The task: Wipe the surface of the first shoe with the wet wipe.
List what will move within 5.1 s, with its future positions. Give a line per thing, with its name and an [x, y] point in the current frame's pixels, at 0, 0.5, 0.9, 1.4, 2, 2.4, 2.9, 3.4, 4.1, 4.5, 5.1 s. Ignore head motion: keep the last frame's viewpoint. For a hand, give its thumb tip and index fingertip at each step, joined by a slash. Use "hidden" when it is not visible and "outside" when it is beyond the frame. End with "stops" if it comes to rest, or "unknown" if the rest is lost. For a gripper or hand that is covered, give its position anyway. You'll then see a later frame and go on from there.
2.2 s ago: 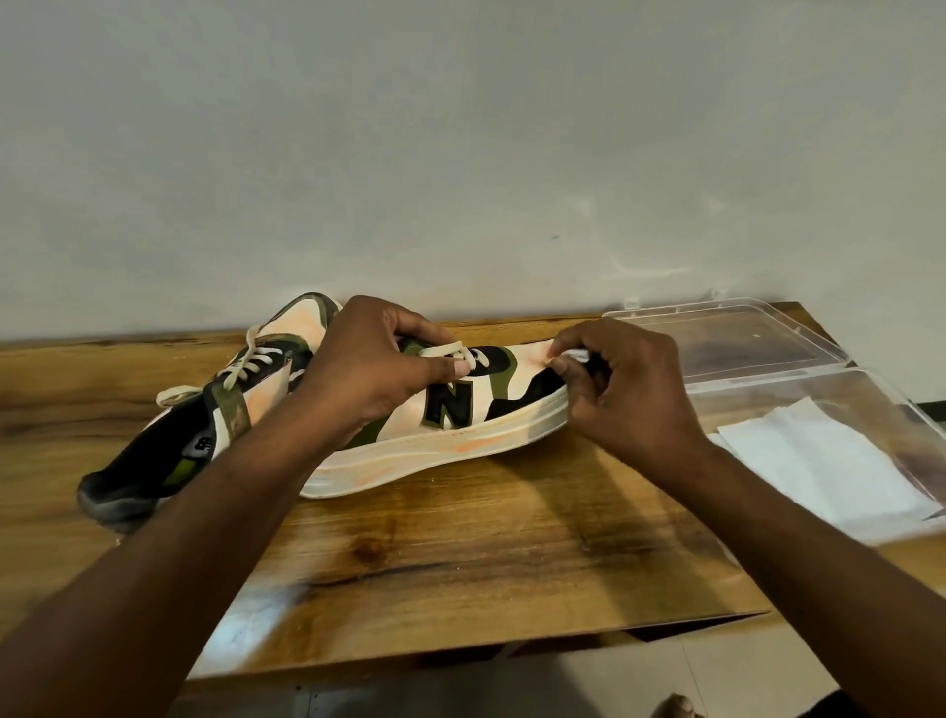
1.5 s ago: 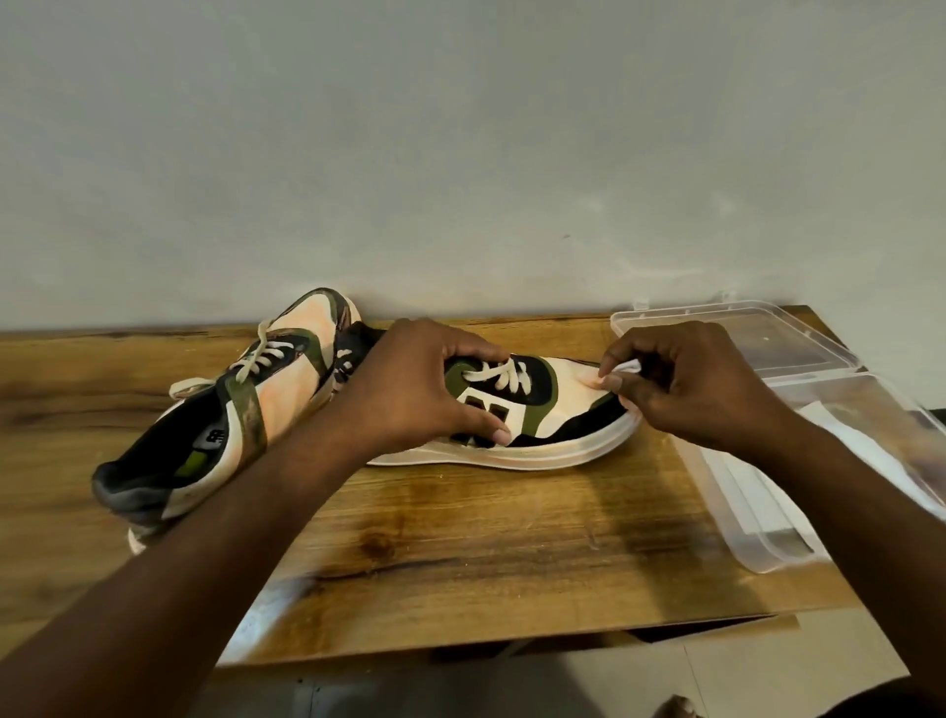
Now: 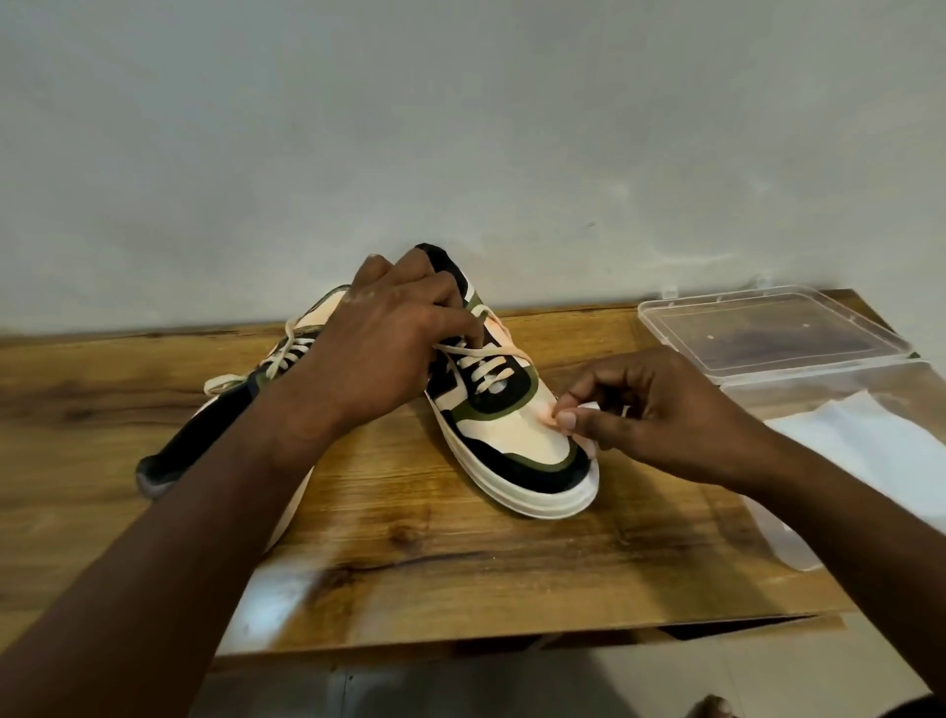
cream, green and black sneaker: [491, 392] [471, 400] [470, 397] [472, 397] [466, 393] [469, 391] [473, 396] [479, 405] [515, 351] stops
folded white wet wipe with orange stain: [573, 415] [543, 428] [549, 488] [550, 459] [496, 467] [498, 450] [552, 413] [547, 465] [527, 398] [536, 364] [542, 361]
left hand: [433, 351]/[475, 327] [432, 379]/[481, 292] [452, 517]/[504, 355] [451, 519]/[505, 361] [452, 515]/[507, 363] [460, 520]/[509, 364] [447, 516]/[511, 370] [433, 487]/[473, 327] [476, 486]/[482, 331] [474, 484]/[475, 337] [471, 481]/[473, 330]
right hand: [563, 420]/[561, 418] [537, 442]/[531, 417] [538, 507]/[539, 501] [537, 466]/[541, 462] [498, 478]/[483, 464] [491, 463]/[482, 453] [545, 422]/[531, 413] [536, 476]/[534, 460] [519, 401]/[518, 379] [530, 364]/[524, 344] [536, 367]/[530, 349]

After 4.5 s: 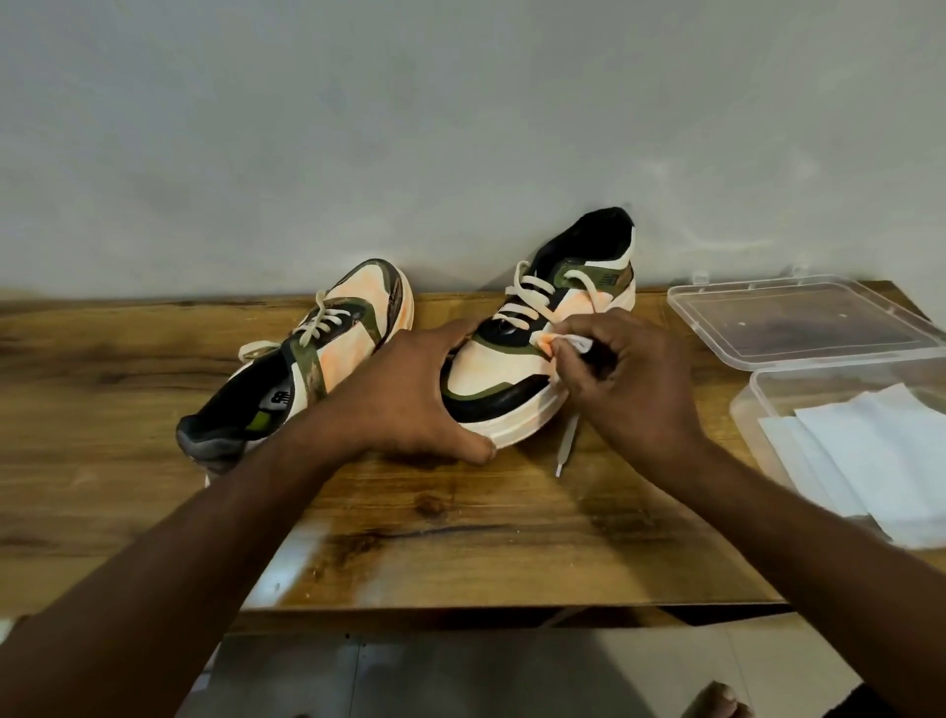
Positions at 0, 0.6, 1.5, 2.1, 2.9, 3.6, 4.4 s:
cream, green and black sneaker: [542, 329] [542, 329] [546, 333] [544, 338] [544, 349] [540, 346] [534, 331]
folded white wet wipe with orange stain: [565, 342] [570, 339] [597, 320] [595, 324] [582, 325] [586, 330] [567, 334]
left hand: [498, 458]/[502, 313] [496, 454]/[501, 306] [485, 451]/[517, 299] [460, 456]/[511, 308] [455, 465]/[511, 316] [444, 455]/[505, 320] [488, 438]/[503, 318]
right hand: [559, 341]/[553, 321] [564, 345]/[558, 327] [589, 325]/[585, 305] [592, 328]/[590, 311] [582, 331]/[576, 309] [585, 336]/[580, 314] [562, 333]/[562, 313]

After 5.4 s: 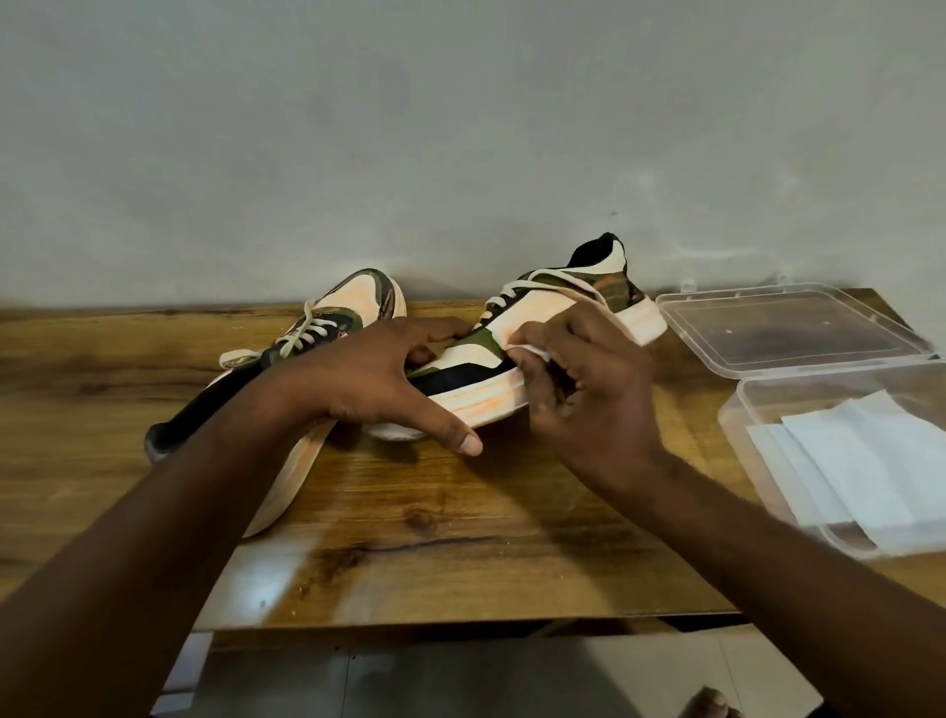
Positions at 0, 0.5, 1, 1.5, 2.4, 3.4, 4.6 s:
folded white wet wipe with orange stain: [525, 349] [528, 344] [495, 346] [534, 336] [577, 323] [572, 320] [561, 324]
left hand: [472, 448]/[488, 328] [482, 453]/[499, 339] [478, 456]/[499, 354] [478, 453]/[497, 345] [478, 434]/[494, 349] [478, 439]/[494, 351] [479, 439]/[498, 358]
right hand: [529, 349]/[525, 330] [531, 344]/[521, 329] [512, 350]/[497, 330] [539, 339]/[527, 318] [575, 323]/[566, 309] [574, 317]/[564, 302] [561, 323]/[554, 308]

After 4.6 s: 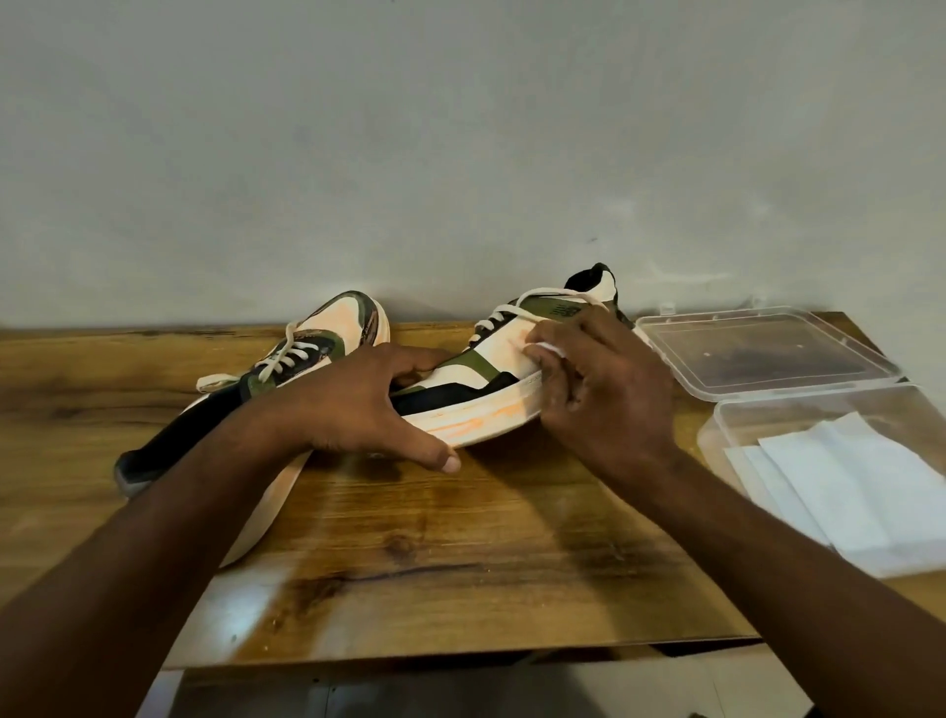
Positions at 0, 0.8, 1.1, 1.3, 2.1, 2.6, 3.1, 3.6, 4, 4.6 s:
folded white wet wipe with orange stain: [542, 348] [613, 318] [515, 374] [583, 319] [629, 307] [636, 312] [636, 312] [577, 334] [603, 329] [548, 363]
right hand: [542, 347]/[536, 332] [614, 319]/[607, 296] [508, 375]/[504, 351] [583, 318]/[575, 303] [626, 306]/[620, 293] [634, 311]/[626, 298] [636, 308]/[628, 295] [586, 333]/[576, 319] [601, 330]/[593, 311] [548, 358]/[542, 341]

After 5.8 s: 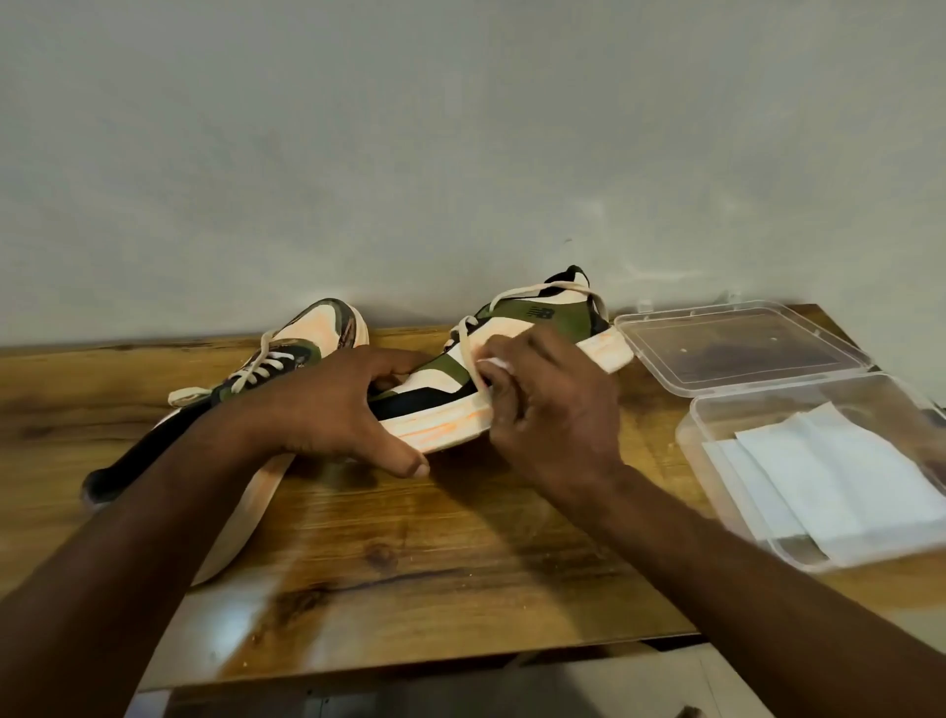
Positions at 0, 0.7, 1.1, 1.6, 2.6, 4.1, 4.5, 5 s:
cream, green and black sneaker: [482, 366] [438, 409] [407, 461] [421, 442] [507, 386] [465, 390] [460, 395] [462, 402]
folded white wet wipe with orange stain: [492, 363] [561, 345] [511, 391] [602, 345] [619, 320] [595, 335] [581, 342] [564, 362]
left hand: [423, 475]/[452, 383] [494, 447]/[472, 307] [472, 378]/[484, 362] [506, 408]/[515, 356] [582, 339]/[569, 340] [531, 305]/[553, 318] [548, 306]/[566, 339] [538, 322]/[559, 366]
right hand: [502, 362]/[493, 343] [551, 345]/[547, 332] [499, 394]/[496, 379] [588, 335]/[589, 337] [613, 319]/[617, 300] [610, 337]/[601, 316] [588, 340]/[583, 319] [556, 355]/[558, 336]

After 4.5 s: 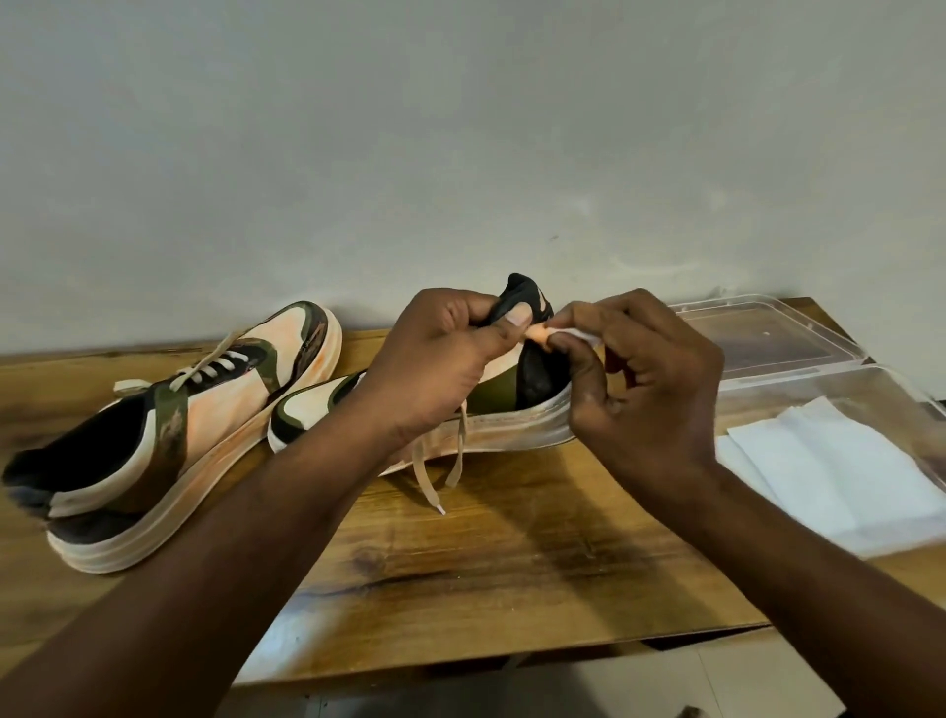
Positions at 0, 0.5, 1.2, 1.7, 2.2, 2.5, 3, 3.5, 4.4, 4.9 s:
cream, green and black sneaker: [440, 392] [443, 399] [448, 400] [446, 398] [446, 397] [451, 397] [468, 419] [533, 410] [448, 445] [463, 415]
folded white wet wipe with orange stain: [562, 336] [545, 356] [597, 316] [590, 318] [592, 317] [558, 353] [609, 330] [612, 368] [520, 434] [491, 402]
left hand: [527, 300]/[547, 333] [518, 317]/[540, 361] [515, 317]/[530, 361] [520, 310]/[522, 358] [522, 315]/[519, 361] [525, 319]/[537, 364] [584, 404]/[583, 416] [581, 462]/[600, 458] [494, 457]/[495, 483] [456, 364]/[479, 358]
right hand: [569, 334]/[564, 313] [536, 350]/[538, 330] [589, 311]/[592, 297] [580, 317]/[583, 301] [586, 311]/[588, 299] [547, 351]/[553, 330] [595, 323]/[599, 330] [620, 352]/[626, 377] [507, 431]/[511, 430] [508, 416]/[501, 379]

